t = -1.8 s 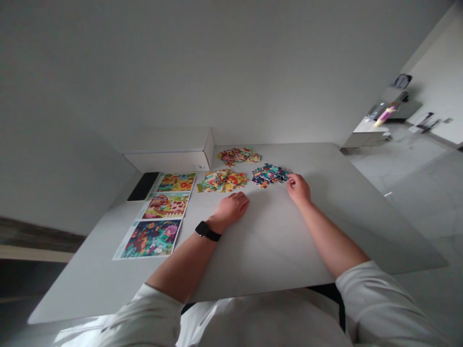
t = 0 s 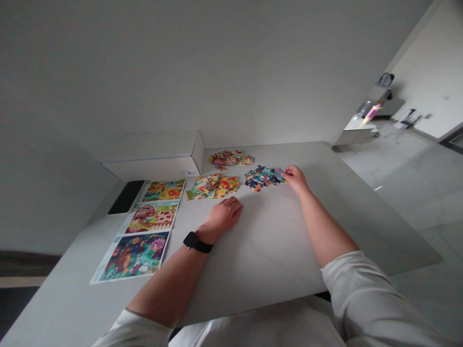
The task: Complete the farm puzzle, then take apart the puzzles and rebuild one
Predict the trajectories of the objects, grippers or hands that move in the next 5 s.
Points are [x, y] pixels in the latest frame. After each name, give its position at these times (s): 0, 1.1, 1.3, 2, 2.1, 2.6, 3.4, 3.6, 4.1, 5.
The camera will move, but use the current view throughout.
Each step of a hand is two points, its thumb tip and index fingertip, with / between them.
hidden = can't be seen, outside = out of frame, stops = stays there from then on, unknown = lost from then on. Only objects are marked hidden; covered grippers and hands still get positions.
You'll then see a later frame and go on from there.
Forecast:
teal leaf-patterned puzzle piece with maroon corner: hidden hidden hidden hidden hidden hidden [272, 174] [271, 164] [244, 200] [241, 213]
left hand: [240, 210]/[242, 210] [240, 210]/[242, 209] [240, 210]/[243, 209] [240, 211]/[243, 209] [240, 211]/[243, 209] [240, 210]/[243, 208] [240, 211]/[244, 208] [236, 204]/[240, 198] [239, 212]/[234, 205] [236, 216]/[232, 217]
right hand: [280, 173]/[284, 172] [273, 173]/[273, 172] [276, 168]/[277, 170] [269, 174]/[270, 172] [263, 180]/[265, 175] [273, 173]/[274, 171] [277, 168]/[273, 167] [276, 166]/[275, 164] [250, 206]/[251, 199] [245, 215]/[248, 214]

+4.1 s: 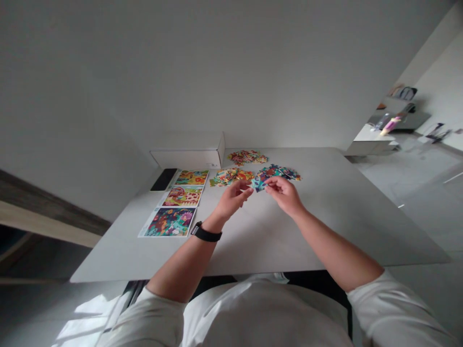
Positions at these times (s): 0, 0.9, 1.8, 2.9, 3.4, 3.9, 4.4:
teal leaf-patterned puzzle piece with maroon corner: [259, 184] [255, 198] [256, 199] [259, 216] [253, 218] stops
left hand: [255, 190]/[251, 187] [251, 197]/[247, 200] [255, 202]/[249, 202] [251, 209]/[253, 206] [255, 222]/[255, 214] [251, 218]/[249, 212] [249, 207]/[252, 202]
right hand: [264, 187]/[264, 184] [258, 198]/[261, 199] [259, 198]/[261, 198] [261, 213]/[261, 212] [258, 214]/[258, 211] [262, 208]/[259, 208] [279, 203]/[278, 199]

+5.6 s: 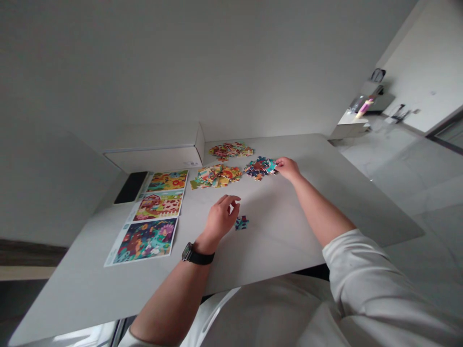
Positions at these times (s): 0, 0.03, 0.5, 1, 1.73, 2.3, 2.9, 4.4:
blue and violet puzzle piece: hidden hidden hidden hidden hidden [284, 165] [289, 157] hidden
right hand: [275, 167]/[274, 164] [276, 167]/[275, 165] [273, 162]/[274, 161] [288, 170]/[288, 166] [290, 173]/[291, 171] [285, 166]/[286, 164] [285, 159]/[291, 161] [266, 164]/[264, 163]

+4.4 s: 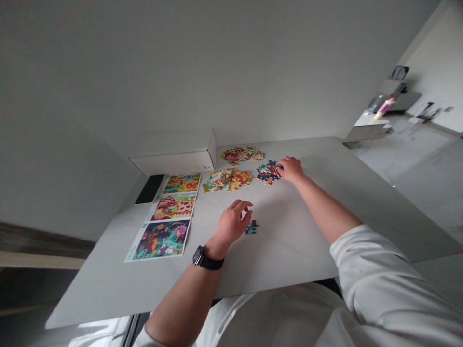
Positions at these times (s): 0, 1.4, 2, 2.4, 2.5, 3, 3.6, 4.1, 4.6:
purple, teal and white puzzle piece: hidden [270, 162] [274, 179] [268, 200] [264, 204] [259, 206] [261, 206] [260, 208] [255, 205]
right hand: [277, 168]/[275, 167] [265, 158]/[271, 158] [274, 184]/[274, 174] [265, 204]/[264, 193] [263, 207]/[261, 195] [262, 209]/[260, 199] [265, 204]/[266, 203] [264, 206]/[264, 205] [272, 197]/[271, 190]

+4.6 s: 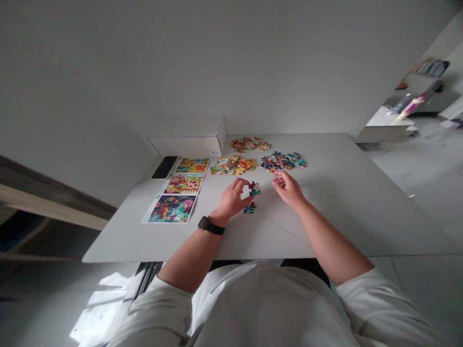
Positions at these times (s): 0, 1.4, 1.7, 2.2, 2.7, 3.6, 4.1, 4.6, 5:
teal leaf-patterned puzzle piece with maroon corner: [250, 207] [245, 205] [238, 205] [237, 205] [236, 205] [238, 210] stops
purple, teal and white puzzle piece: [254, 189] [276, 181] [274, 185] [261, 202] [261, 209] stops
left hand: [252, 197]/[250, 186] [249, 214]/[249, 206] [241, 213]/[241, 205] [240, 212]/[241, 203] [240, 214]/[240, 204] [242, 207]/[241, 198] [229, 180]/[231, 178] [243, 182]/[246, 183] [243, 179]/[247, 180]
right hand: [271, 183]/[271, 177] [278, 188]/[273, 182] [278, 189]/[271, 182] [265, 206]/[260, 202] [265, 214]/[261, 210] [265, 215]/[262, 212] [263, 209]/[261, 204] [273, 173]/[269, 170] [269, 167]/[266, 165]

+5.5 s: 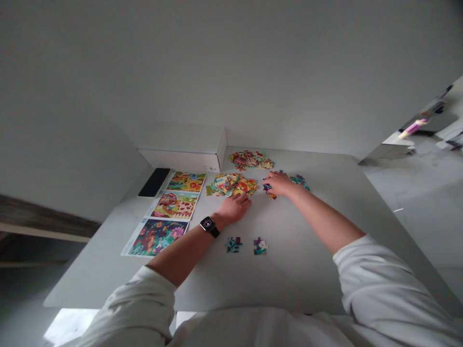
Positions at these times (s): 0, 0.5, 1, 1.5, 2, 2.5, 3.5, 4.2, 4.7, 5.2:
dark blue puzzle piece: [267, 186] [270, 183] [275, 191] [267, 218] [255, 219] [261, 224] [266, 208] [259, 206] stops
left hand: [246, 206]/[249, 206] [247, 206]/[251, 204] [244, 207]/[248, 202] [257, 227]/[257, 213] [252, 218]/[247, 217] [256, 224]/[253, 214] [254, 230]/[254, 226] [258, 242]/[263, 239] [255, 216]/[259, 205] [253, 219]/[257, 212]
right hand: [268, 192]/[263, 187] [268, 189]/[266, 185] [273, 191]/[280, 189] [270, 220]/[274, 214] [265, 221]/[265, 216] [263, 222]/[262, 216] [270, 214]/[265, 208] [263, 218]/[256, 211] stops

